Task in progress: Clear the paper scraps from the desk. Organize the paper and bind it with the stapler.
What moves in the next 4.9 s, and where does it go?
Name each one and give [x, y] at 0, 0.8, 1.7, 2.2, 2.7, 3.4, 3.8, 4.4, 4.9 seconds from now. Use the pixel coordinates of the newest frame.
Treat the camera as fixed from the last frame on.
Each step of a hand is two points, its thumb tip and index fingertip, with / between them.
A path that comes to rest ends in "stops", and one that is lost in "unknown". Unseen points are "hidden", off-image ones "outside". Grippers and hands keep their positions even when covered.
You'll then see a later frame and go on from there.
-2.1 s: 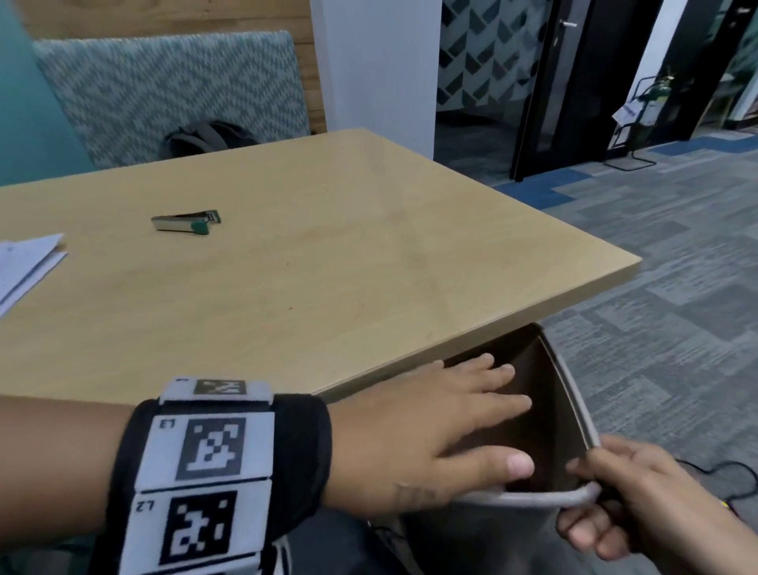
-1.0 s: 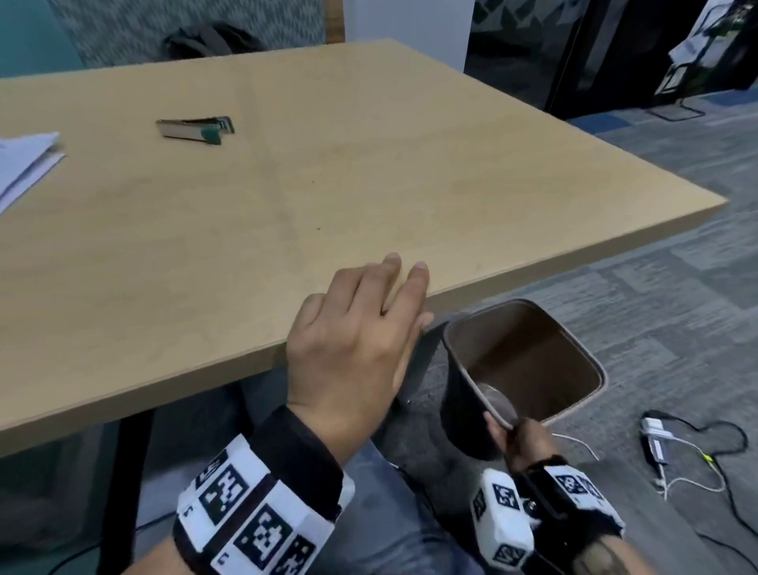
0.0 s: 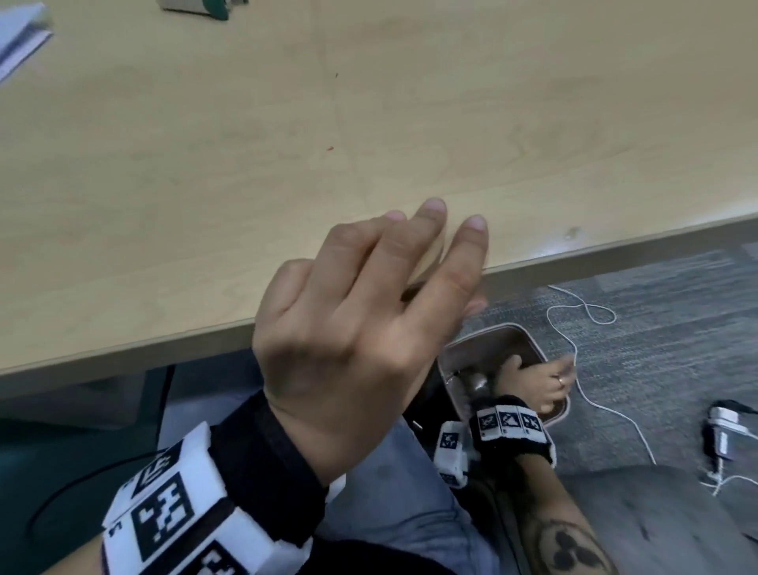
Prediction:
green and silver stapler: [199, 7] [199, 7] [199, 7] [199, 7] [199, 7] outside outside stops
thick stack of printed papers: [19, 33] [19, 33] outside [109, 205] [103, 204] [105, 211] [73, 226] [26, 238] [43, 245]
left hand: [487, 274]/[470, 229] outside/[51, 163] outside outside outside outside outside outside outside
right hand: [515, 361]/[571, 360] outside/[55, 158] outside unknown

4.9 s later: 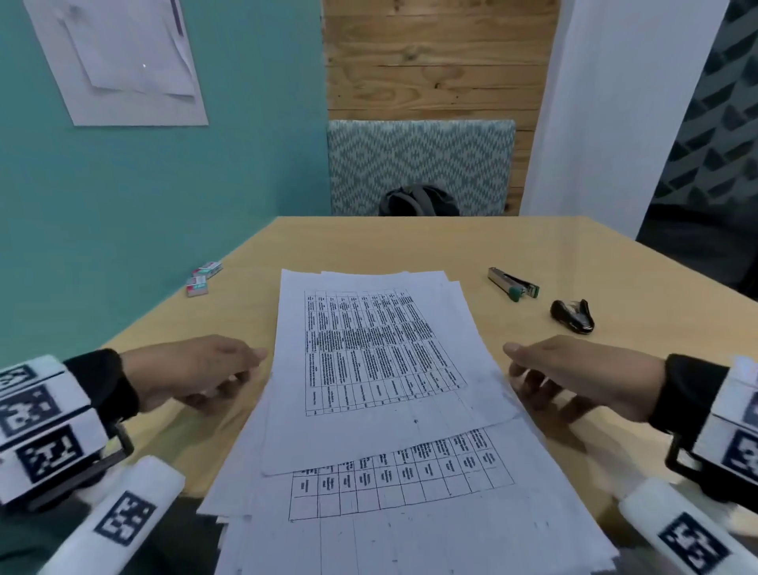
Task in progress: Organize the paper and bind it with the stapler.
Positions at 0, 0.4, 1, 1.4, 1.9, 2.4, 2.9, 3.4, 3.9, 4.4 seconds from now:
thick stack of printed papers: [385, 421] [390, 417] [382, 395] [394, 390] [423, 224] [434, 194] [426, 202] [453, 176] [456, 165] [453, 178]
left hand: [267, 355]/[254, 383] [324, 332]/[299, 357] [318, 311]/[292, 330] [348, 326]/[327, 332] [364, 162]/[337, 149] [353, 56]/[309, 65] [351, 127]/[356, 137] outside outside [386, 112]/[387, 104]
right hand: [501, 349]/[511, 393] [475, 343]/[508, 364] [461, 328]/[491, 325] [442, 327]/[475, 321] [477, 157]/[483, 132] [500, 151]/[509, 108] [483, 149]/[489, 123] [541, 71]/[510, 58] [541, 24]/[516, 15] outside

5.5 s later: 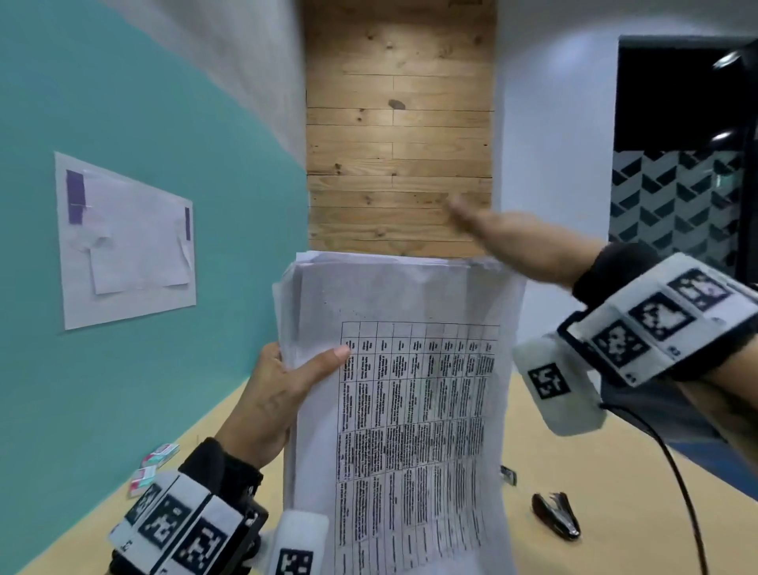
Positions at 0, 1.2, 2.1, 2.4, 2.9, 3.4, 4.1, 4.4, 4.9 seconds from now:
thick stack of printed papers: [403, 421] [399, 437] [419, 431] [419, 431] [415, 424] [419, 449] [442, 371] [453, 435] [451, 396]
left hand: [345, 353]/[352, 346] [343, 354]/[343, 340] [285, 282]/[283, 290] [286, 261]/[288, 278] [288, 320]/[345, 327] [309, 438]/[348, 451] [370, 380]/[354, 361] [385, 547]/[386, 498] [380, 503]/[370, 503]
right hand: [450, 198]/[427, 214] [429, 206]/[461, 170] [514, 378]/[476, 358] [484, 374]/[473, 359] [486, 329]/[472, 330] [486, 346]/[463, 336] [517, 277]/[523, 275] [523, 292]/[530, 305] [486, 321]/[491, 333]

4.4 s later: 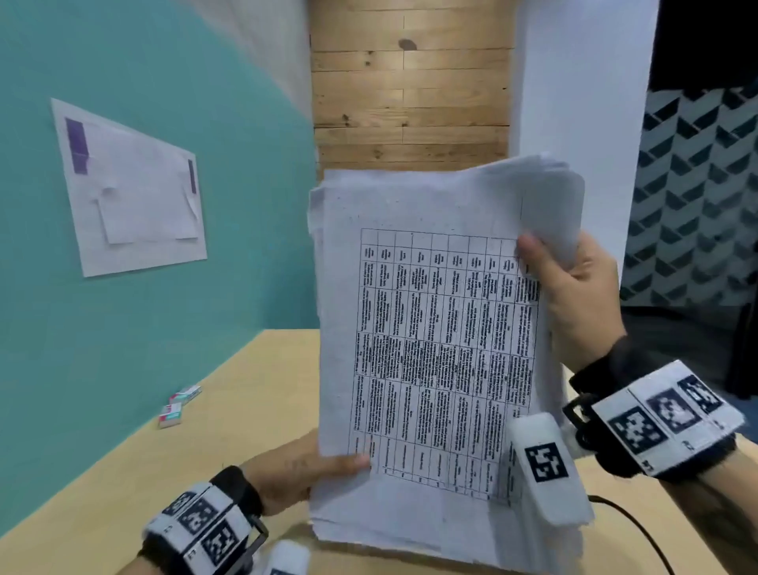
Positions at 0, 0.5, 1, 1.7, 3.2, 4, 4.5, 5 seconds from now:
green and silver stapler: [488, 409] [488, 409] [488, 409] [488, 409] [488, 409] [488, 409] [485, 393] [483, 378]
black staple remover: [543, 445] [543, 445] [543, 445] [543, 445] [543, 445] [559, 443] hidden hidden
thick stack of printed papers: [444, 368] [445, 335] [430, 364] [440, 365] [417, 509] [411, 492] [403, 487] [402, 492]
left hand: [379, 463]/[384, 427] [377, 429]/[370, 431] [360, 237]/[334, 208] [356, 203]/[371, 182] [376, 451]/[347, 446] [370, 446]/[364, 444] stops
right hand: [518, 228]/[525, 242] [482, 261]/[487, 274] [479, 256]/[556, 165] [524, 213]/[530, 185] [482, 533]/[493, 528] [550, 445]/[578, 440] [457, 418]/[481, 405] [475, 381]/[485, 392]

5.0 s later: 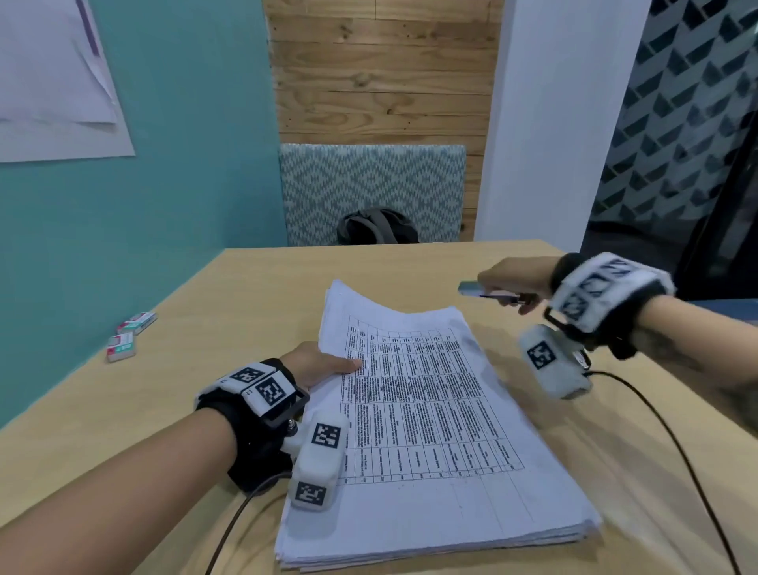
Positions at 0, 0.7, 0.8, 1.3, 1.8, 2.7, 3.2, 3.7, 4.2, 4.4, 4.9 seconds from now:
green and silver stapler: [489, 292] [549, 393] [551, 393] [553, 395] [551, 396] [681, 208] outside hidden hidden hidden hidden
thick stack of printed papers: [420, 427] [553, 461] [582, 466] [673, 513] stops
thin set of printed sheets: hidden hidden hidden hidden hidden [553, 241] [577, 227] [649, 166] [641, 193] [632, 172] [587, 207]
left hand: [364, 363]/[352, 364] [383, 355]/[340, 347] [378, 356]/[344, 364] [375, 348]/[355, 347] [369, 313]/[354, 329] [463, 157]/[454, 159] outside/[400, 17] outside/[521, 11] outside outside/[518, 17] outside/[453, 12]
right hand: [481, 295]/[495, 307] [528, 402]/[542, 407] [527, 399]/[539, 401] [526, 397]/[538, 400] [525, 397]/[536, 398] [592, 229]/[603, 224] outside outside outside outside outside

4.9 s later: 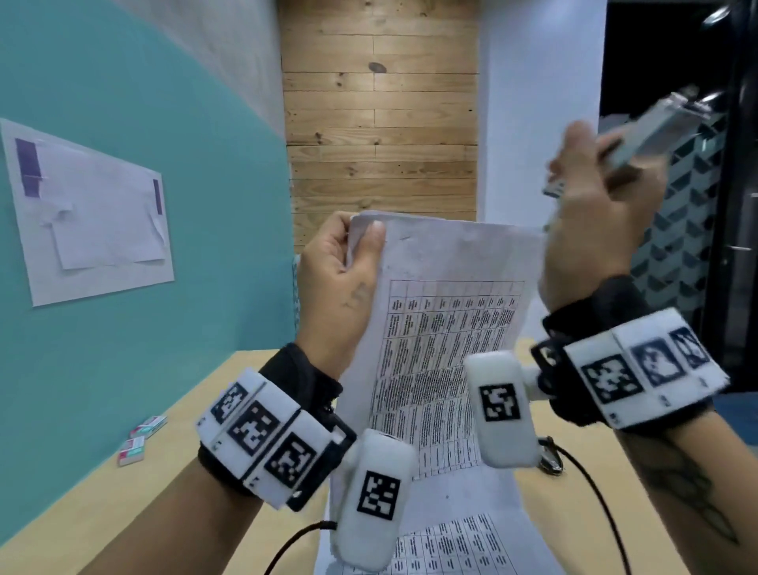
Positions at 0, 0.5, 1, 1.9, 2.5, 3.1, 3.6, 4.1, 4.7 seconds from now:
green and silver stapler: [634, 145] [535, 344] [483, 333] [339, 565] [431, 510] [431, 514] [433, 494] [537, 333] [566, 338]
thin set of printed sheets: [436, 362] [424, 382] [335, 381] [190, 549] [182, 527] stops
thin set of printed sheets: hidden hidden hidden hidden hidden hidden [415, 475] [432, 360] [447, 382]
left hand: [385, 218]/[381, 237] [341, 223]/[347, 223] [249, 337]/[254, 342] [131, 504]/[121, 512] [355, 475]/[360, 479] [379, 457]/[373, 464] [381, 455]/[367, 466] [370, 314]/[375, 302] [366, 231]/[362, 247]
right hand: [575, 115]/[587, 135] [484, 325]/[489, 344] [448, 321]/[453, 339] outside/[330, 555] [444, 540]/[453, 521] [439, 545]/[447, 521] [436, 522]/[456, 513] [512, 337]/[518, 349] [539, 350]/[552, 367]

